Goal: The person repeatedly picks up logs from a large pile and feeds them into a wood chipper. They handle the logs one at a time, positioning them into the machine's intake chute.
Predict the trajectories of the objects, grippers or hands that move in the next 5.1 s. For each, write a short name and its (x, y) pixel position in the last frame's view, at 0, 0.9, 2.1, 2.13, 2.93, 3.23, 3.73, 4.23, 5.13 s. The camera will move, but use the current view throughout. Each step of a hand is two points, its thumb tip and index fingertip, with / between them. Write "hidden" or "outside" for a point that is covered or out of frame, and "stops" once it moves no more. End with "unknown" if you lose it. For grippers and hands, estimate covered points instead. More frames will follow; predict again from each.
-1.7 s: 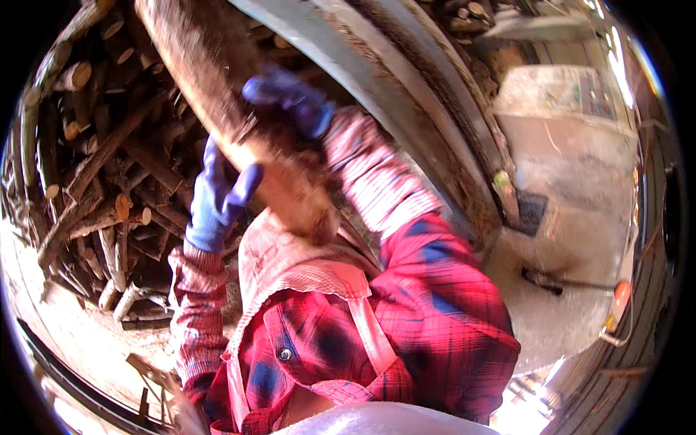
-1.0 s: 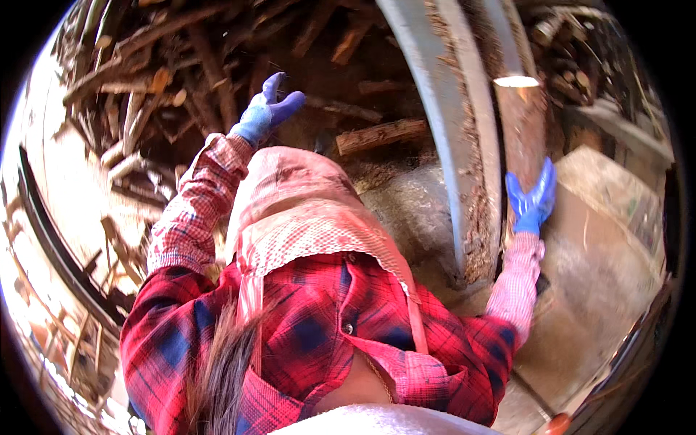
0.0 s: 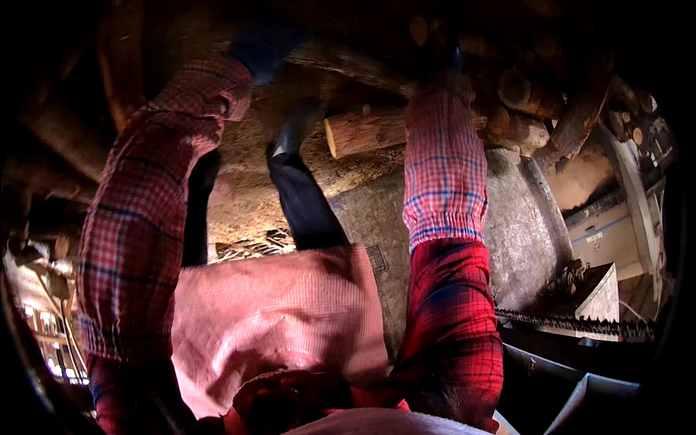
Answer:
rough reddish log: (468, 46) (328, 327) (574, 384) (561, 400) hidden hidden hidden hidden hidden
slim log with peeling bark: (348, 63) (250, 257) hidden hidden hidden hidden outside stops
thick orange-brown log: (133, 73) (133, 73) (133, 73) (133, 73) (133, 73) (133, 73) (133, 73) (159, 36) hidden
left hand: (276, 57)/(310, 28) (256, 299)/(266, 287) unknown
right hand: (404, 36)/(406, 37) (312, 276)/(288, 262) (543, 391)/(565, 394) (542, 408)/(567, 404) unknown

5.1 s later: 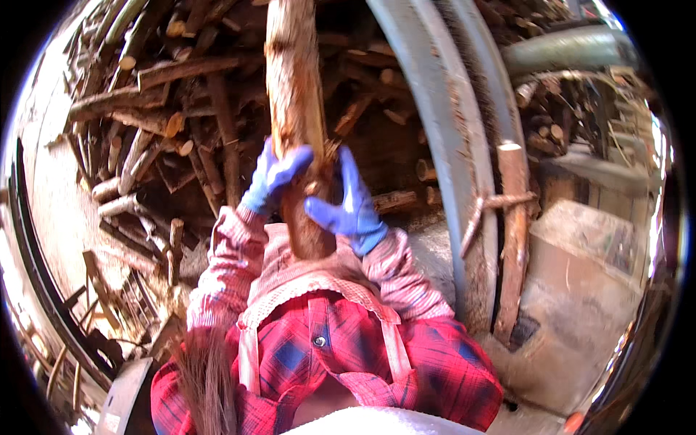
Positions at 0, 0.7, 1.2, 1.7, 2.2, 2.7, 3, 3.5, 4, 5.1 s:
thick orange-brown log: (299, 120) (484, 91) (498, 140) stops
reddish log with white patches: hidden hidden (229, 252) (229, 252) (257, 257) (227, 284) (212, 273) (167, 220) (161, 250) (382, 318)
smooth pale log: hidden hidden hidden hidden hidden (254, 237) (201, 254) (190, 226) (446, 171) (397, 356)
left hand: (306, 167)/(303, 150) (270, 168)/(254, 158) (240, 281)/(244, 291) (261, 259)/(262, 266) (270, 247)/(266, 269) (227, 282)/(241, 281) (214, 280)/(229, 271) (155, 256)/(169, 240) (151, 298)/(168, 264) (386, 309)/(391, 303)
right hand: (314, 202)/(335, 156) (490, 136)/(509, 106) (400, 134)/(414, 105) (297, 203)/(303, 192) (250, 180)/(248, 166) (247, 227)/(255, 235) (204, 255)/(213, 253) (211, 268)/(218, 209) (443, 237)/(504, 200) (336, 343)/(347, 320)

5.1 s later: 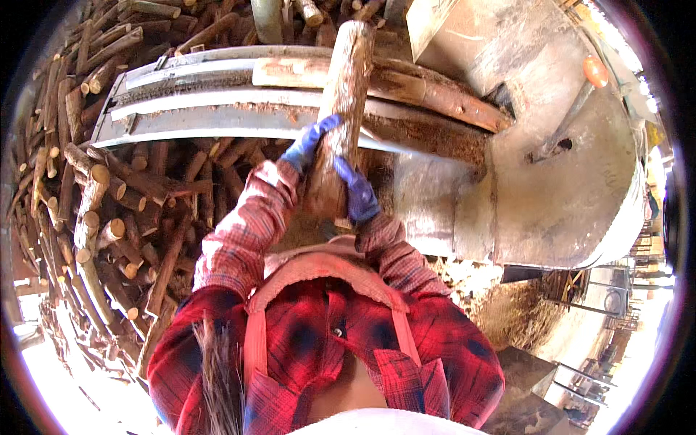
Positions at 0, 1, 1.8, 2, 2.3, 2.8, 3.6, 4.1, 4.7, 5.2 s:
reddish log with white patches: (339, 120) (230, 76) (262, 89) (262, 89) (262, 89) (262, 89) (262, 89) hidden hidden hidden
long rough-barked log: hidden hidden (155, 325) (155, 325) (152, 318) (167, 313) (165, 309) (165, 116) (205, 113) (180, 152)
left hand: (336, 117)/(347, 119) (248, 319)/(253, 321) (223, 323)/(229, 321) (190, 324)/(196, 325) (141, 302)/(139, 312) (151, 321)/(164, 330) (177, 314)/(178, 302) (154, 156)/(144, 145) (208, 284)/(213, 290) (187, 314)/(196, 322)
right hand: (342, 159)/(334, 149) (275, 83)/(270, 53) (264, 257)/(252, 247) (268, 259)/(260, 246) (295, 264)/(294, 248) (308, 253)/(309, 248) (184, 288)/(189, 295) (195, 105)/(183, 100) (236, 101)/(228, 83) (229, 238)/(225, 224)

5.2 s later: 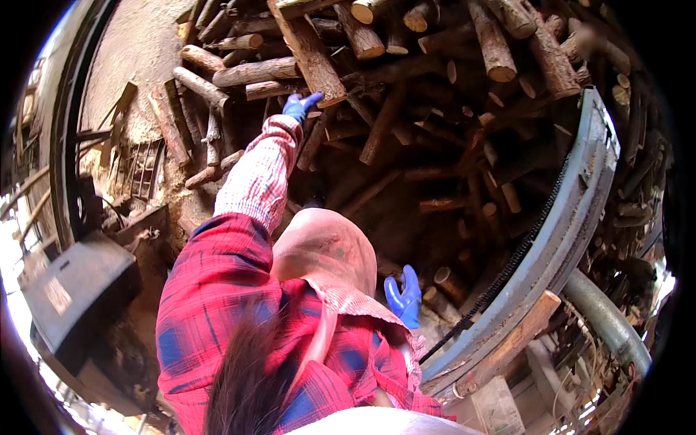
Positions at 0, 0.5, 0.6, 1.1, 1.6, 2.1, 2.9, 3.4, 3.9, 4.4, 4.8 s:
thick log with furrowed bark: (308, 52) (305, 49) (296, 52) (288, 144) (449, 296) (536, 334) (468, 389) stops
thick pinkish-brown log: (257, 72) (257, 72) (257, 72) (257, 72) (257, 72) (257, 72) (257, 72) (263, 72) (241, 105) (306, 141) (523, 293)
left hand: (318, 97)/(302, 100) (329, 73)/(294, 74) (316, 63)/(299, 69) (276, 168)/(291, 169) (408, 316)/(415, 273) (406, 311)/(408, 271) (323, 165)/(319, 166) (285, 64)/(273, 86) (234, 112)/(246, 110) (274, 182)/(304, 161) (495, 279)/(500, 249)
right hand: (389, 281)/(408, 268) (381, 281)/(396, 274) (382, 269)/(399, 259) (312, 140)/(283, 140) (479, 272)/(464, 249) (529, 319)/(555, 312) (523, 255)/(551, 253) (536, 280)/(553, 285) (504, 230)/(532, 225) (336, 194)/(358, 150) (467, 318)/(508, 283)

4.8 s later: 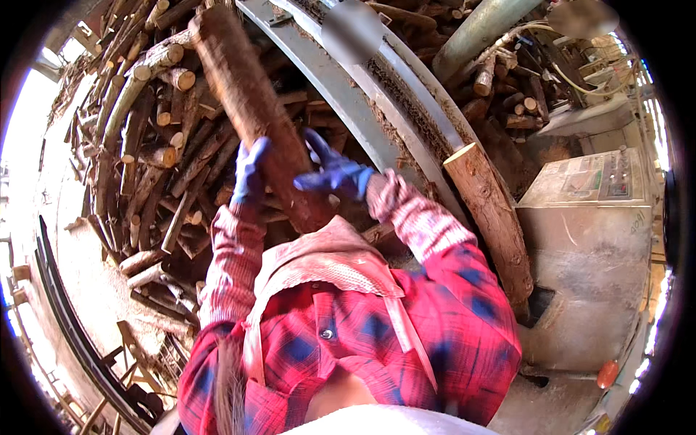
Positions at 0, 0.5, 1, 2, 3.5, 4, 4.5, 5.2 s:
thick pinkish-brown log: (261, 114) (438, 85) (383, 83) hidden hidden hidden hidden hidden
knotty orange-brown log: hidden hidden (154, 159) (160, 158) (218, 203) (443, 104) (437, 125) (479, 184)
left hand: (264, 139)/(263, 129) (346, 103)/(315, 68) (236, 285)/(234, 293) (172, 163)/(171, 159) (243, 232)/(263, 228) (341, 205)/(336, 183) (292, 225)/(279, 218) (243, 244)/(241, 242)
right hand: (293, 173)/(301, 125) (442, 121)/(461, 83) (388, 100)/(406, 67) (316, 74)/(315, 45) (248, 198)/(245, 215) (443, 127)/(456, 79) (464, 185)/(478, 142) (283, 268)/(291, 254)

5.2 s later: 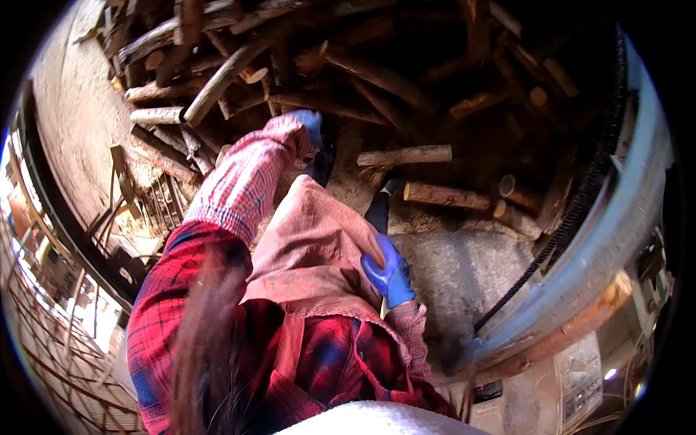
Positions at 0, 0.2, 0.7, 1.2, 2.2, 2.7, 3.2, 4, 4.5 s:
tan-brown log: hidden hidden (380, 133) (425, 190) (623, 306) (599, 290) (551, 384) stops
slim pale log: (405, 157) (405, 157) (405, 157) (405, 157) (405, 157) (405, 157) (405, 157) (416, 208) (451, 241)
slim brown log: (375, 74) (375, 74) (375, 74) hidden hidden hidden hidden (435, 157) (399, 225)
left hand: (317, 143)/(314, 134) (325, 97)/(329, 91) (350, 146)/(362, 152) (386, 190)/(402, 148) (599, 316)/(593, 299) (309, 182)/(303, 194) (389, 242)/(386, 240) (391, 158)/(398, 152) (410, 275)/(412, 257)
right hand: (366, 258)/(382, 238) (366, 256)/(378, 247) (369, 220)/(396, 208) (389, 237)/(443, 159) (586, 339)/(614, 342) (564, 344)/(580, 347) (430, 285)/(436, 275) (445, 235)/(453, 215) (434, 313)/(442, 295)

